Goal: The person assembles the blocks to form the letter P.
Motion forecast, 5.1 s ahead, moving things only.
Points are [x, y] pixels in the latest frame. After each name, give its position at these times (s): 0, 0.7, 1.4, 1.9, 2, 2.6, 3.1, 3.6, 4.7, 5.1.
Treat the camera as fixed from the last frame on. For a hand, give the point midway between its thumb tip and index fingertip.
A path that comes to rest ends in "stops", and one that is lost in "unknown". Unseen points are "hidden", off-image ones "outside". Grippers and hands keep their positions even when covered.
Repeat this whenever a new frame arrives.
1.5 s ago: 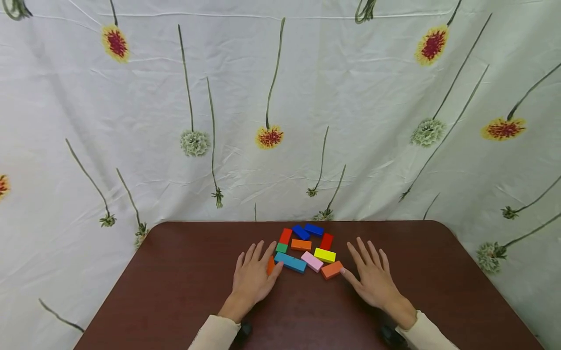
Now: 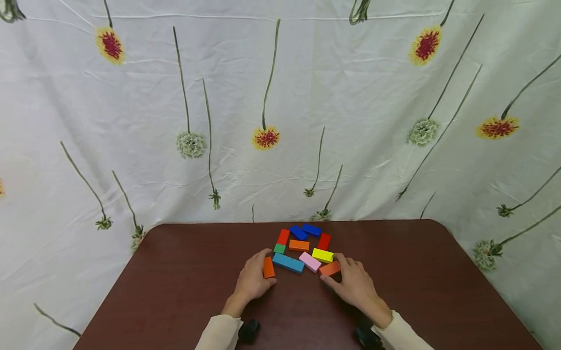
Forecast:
bright orange block: [269, 267] [268, 268] [268, 272] [265, 304] [260, 316] [259, 346] stops
salmon orange block: [330, 269] [330, 269] [330, 269] [330, 269] [330, 269] [330, 269] [330, 269] [331, 270] [309, 273] [298, 280]
left hand: [263, 263] [260, 269] [260, 272] [258, 304] [253, 316] [248, 343] stops
right hand: [316, 267] [318, 271] [318, 271] [317, 272] [317, 271] [317, 271] [317, 270] [318, 270] [296, 273] [285, 280]

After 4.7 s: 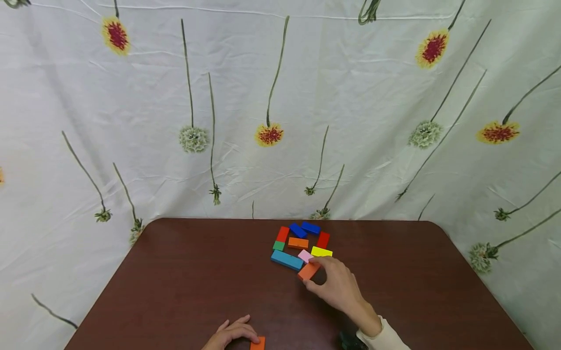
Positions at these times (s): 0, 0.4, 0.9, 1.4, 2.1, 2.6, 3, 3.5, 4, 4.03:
salmon orange block: [309, 271] [298, 278] [280, 299] [270, 318] [265, 321] [263, 322] stops
right hand: [296, 270] [285, 278] [266, 299] [256, 320] [255, 318] [254, 320] stops

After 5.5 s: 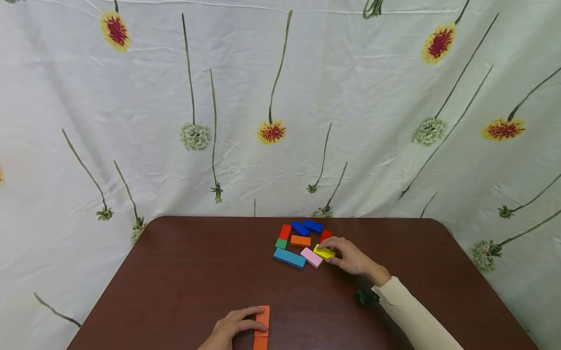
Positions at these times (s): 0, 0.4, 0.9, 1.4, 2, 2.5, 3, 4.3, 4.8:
yellow block: [324, 253] [324, 258] [326, 256] [313, 258] [287, 276] [268, 285] [264, 292] hidden [264, 294]
right hand: [311, 254] [310, 260] [313, 257] [299, 258] [274, 274] [255, 287] [249, 293] unknown

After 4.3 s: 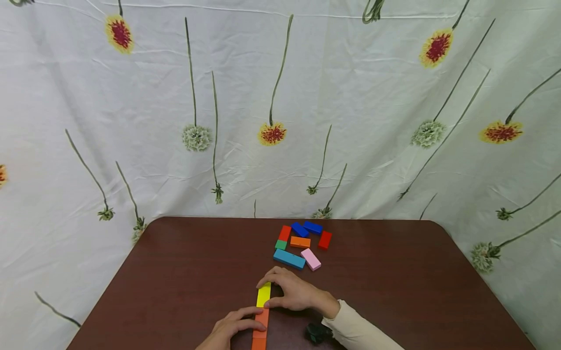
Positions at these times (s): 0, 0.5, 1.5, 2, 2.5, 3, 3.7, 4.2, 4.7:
long light blue block: [289, 259] [289, 259] [283, 272] [277, 267] [268, 264] stops

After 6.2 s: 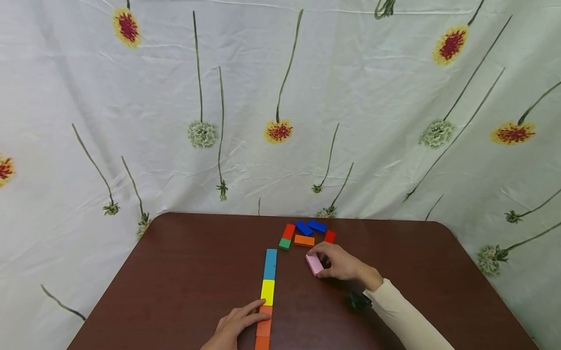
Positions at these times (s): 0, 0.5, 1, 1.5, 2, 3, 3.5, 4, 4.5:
pink block: [315, 263] [294, 248] [275, 238] stops
bright red block: [289, 231] [289, 231] hidden hidden hidden [287, 236] [301, 238] [314, 240] [320, 242]
small green block: [285, 243] [285, 243] [285, 243] [285, 243] [285, 243] [285, 241] [297, 243] [312, 247] [318, 255]
dark blue block: [317, 226] [317, 226] [317, 226] [317, 226] [317, 226] [317, 226] [320, 223] [326, 221] [329, 222]
orange block: [304, 240] [304, 240] [304, 240] [304, 240] [304, 240] hidden hidden [321, 244] [335, 247]
right hand: [301, 264] [280, 247] [261, 239] [260, 239] [261, 240] [268, 238] [281, 240] [296, 245] [303, 243]

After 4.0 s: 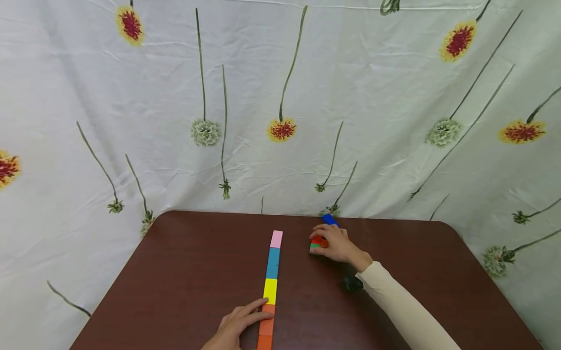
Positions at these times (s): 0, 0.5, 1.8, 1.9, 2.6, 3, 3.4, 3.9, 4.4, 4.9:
bright red block: [317, 239] [323, 241] [307, 236] [304, 236] [292, 237] stops
orange block: [324, 244] [338, 248] stops
right hand: [298, 244] [306, 243] [293, 236] [291, 235] [279, 236] [280, 236] [279, 236] [288, 231] [313, 230] [318, 235]

